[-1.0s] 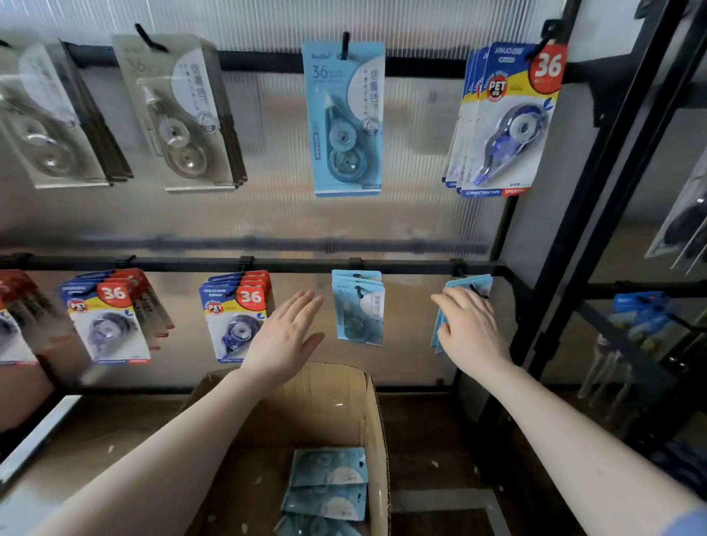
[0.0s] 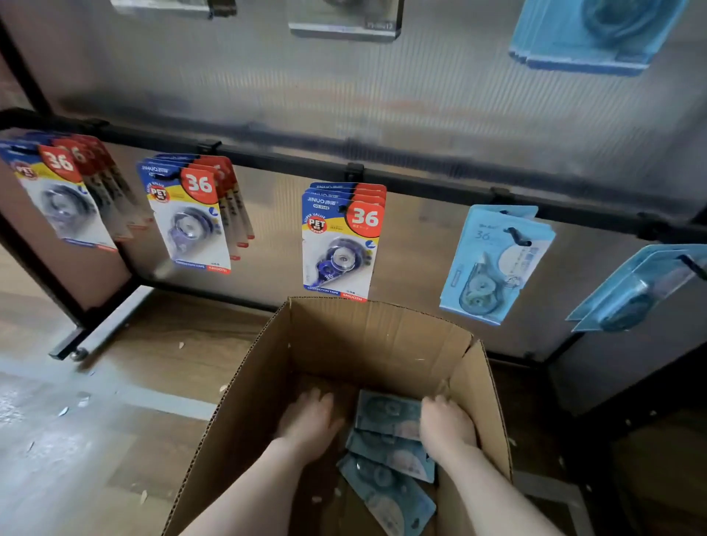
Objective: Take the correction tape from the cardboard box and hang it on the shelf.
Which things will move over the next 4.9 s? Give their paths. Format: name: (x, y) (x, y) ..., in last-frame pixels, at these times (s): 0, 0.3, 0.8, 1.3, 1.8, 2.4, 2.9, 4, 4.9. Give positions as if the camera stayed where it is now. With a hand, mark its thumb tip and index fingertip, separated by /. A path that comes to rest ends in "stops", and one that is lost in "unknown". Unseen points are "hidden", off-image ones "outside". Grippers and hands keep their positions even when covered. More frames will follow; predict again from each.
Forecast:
light blue correction tape pack: (390, 414) (390, 414) (392, 412) (381, 420) (378, 420) (371, 410) (373, 390) (456, 342) (691, 324)
light blue correction tape pack: (392, 452) (392, 452) (388, 449) (342, 478) (358, 487) (332, 496) (338, 485) (392, 362) (510, 283)
left hand: (344, 412)/(334, 389) (350, 433)/(335, 428) (362, 439)/(351, 436) (301, 472)/(303, 465) (341, 475)/(360, 436) (345, 490)/(338, 467) (343, 478)/(353, 460) (394, 325)/(392, 324) (538, 222)/(531, 216)
right hand: (434, 413)/(426, 398) (432, 420)/(422, 418) (406, 416)/(426, 413) (398, 428)/(424, 418) (395, 433)/(424, 421) (385, 411)/(403, 406) (393, 388)/(403, 385) (477, 303)/(476, 312) outside

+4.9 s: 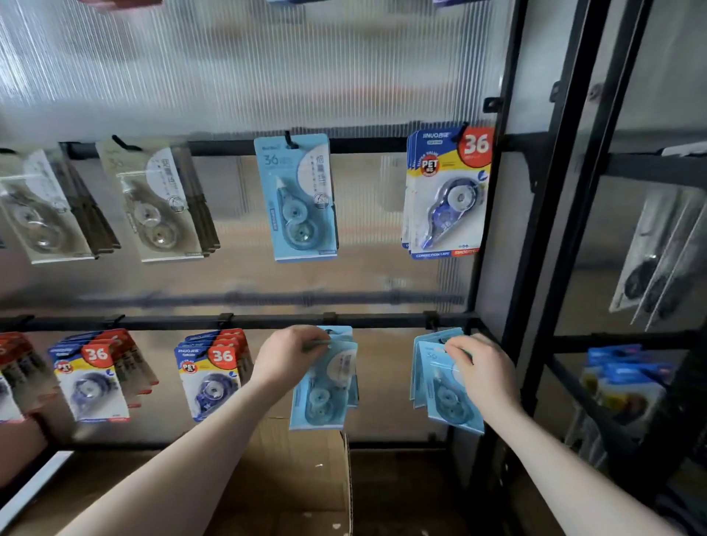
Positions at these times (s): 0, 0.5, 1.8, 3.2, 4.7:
light blue correction tape pack: (451, 387) (438, 391) (433, 365) (444, 362) (444, 362)
light blue correction tape pack: hidden hidden hidden outside (290, 507)
left hand: (324, 339)/(326, 334) (320, 350)/(324, 345) (287, 370)/(285, 338) (220, 523)/(218, 478) (236, 492)/(240, 475)
right hand: (452, 345)/(447, 348) (453, 345)/(444, 342) (426, 346)/(429, 342) outside (308, 470)/(307, 470)

